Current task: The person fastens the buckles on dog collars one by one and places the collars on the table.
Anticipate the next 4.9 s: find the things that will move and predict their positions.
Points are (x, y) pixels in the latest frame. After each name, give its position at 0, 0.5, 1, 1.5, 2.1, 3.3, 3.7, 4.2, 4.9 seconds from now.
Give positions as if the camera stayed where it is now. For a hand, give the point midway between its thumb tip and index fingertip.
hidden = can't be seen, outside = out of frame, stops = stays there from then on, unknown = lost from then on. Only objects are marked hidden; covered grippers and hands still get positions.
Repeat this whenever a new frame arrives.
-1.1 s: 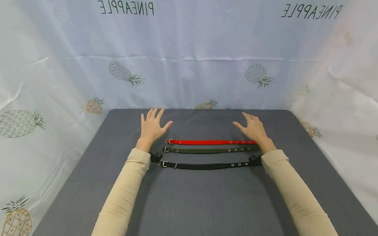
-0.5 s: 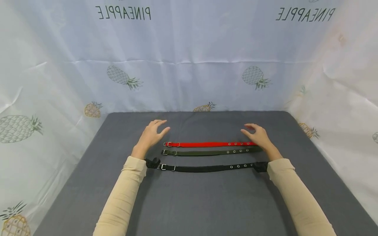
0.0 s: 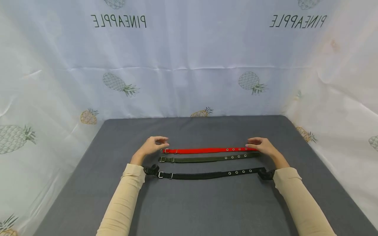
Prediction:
red dog collar: (209, 150) (209, 150) (208, 151) (209, 150) (207, 144) (206, 135) (205, 137) (204, 140) (202, 148)
left hand: (167, 144) (168, 152) (168, 153) (166, 152) (161, 145) (157, 140) (158, 134) (164, 132) (173, 132)
right hand: (249, 143) (250, 149) (251, 151) (251, 148) (250, 145) (253, 136) (250, 133) (240, 131) (229, 133)

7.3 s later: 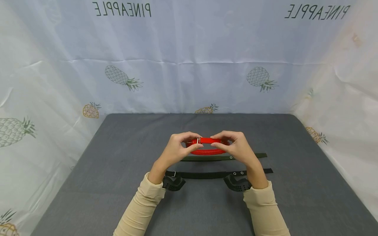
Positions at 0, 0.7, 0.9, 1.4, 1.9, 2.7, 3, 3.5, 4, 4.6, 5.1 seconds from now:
red dog collar: (207, 152) (206, 153) (206, 154) (204, 157) (204, 159) (204, 159) (205, 158) (204, 160) stops
right hand: (212, 144) (212, 145) (210, 146) (203, 145) (201, 141) (203, 140) (204, 141) (202, 142) (205, 140) (202, 140) (200, 142)

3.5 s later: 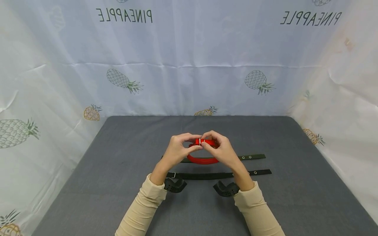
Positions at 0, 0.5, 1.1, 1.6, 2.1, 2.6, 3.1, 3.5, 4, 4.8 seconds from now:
left hand: (202, 145) (201, 142) (200, 141) (201, 142) (200, 143) (200, 142) (196, 139) (193, 136) (185, 131) (188, 132)

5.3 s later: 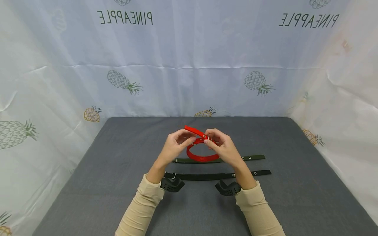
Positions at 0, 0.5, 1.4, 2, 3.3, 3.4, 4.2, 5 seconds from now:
left hand: (195, 138) (199, 141) (199, 141) (198, 142) (204, 148) stops

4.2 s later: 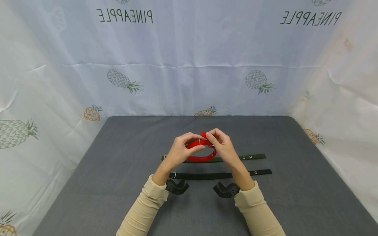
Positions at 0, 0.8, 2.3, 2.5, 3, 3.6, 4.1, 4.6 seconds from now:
right hand: (207, 138) (207, 143) (206, 141) (207, 142) (208, 148) (207, 147) (210, 145) (213, 143)

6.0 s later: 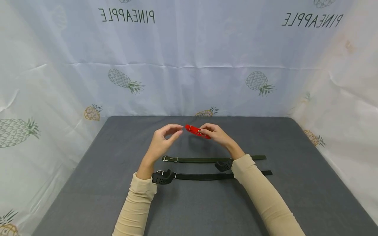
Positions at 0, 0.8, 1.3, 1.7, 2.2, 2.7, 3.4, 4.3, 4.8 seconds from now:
left hand: (182, 132) (181, 132) (181, 132) (181, 131) (180, 131) (177, 133) (169, 150) (169, 161) (169, 159)
right hand: (200, 132) (193, 136) (190, 142) (189, 144) (189, 143) (204, 144) (241, 151) (256, 161) (257, 161)

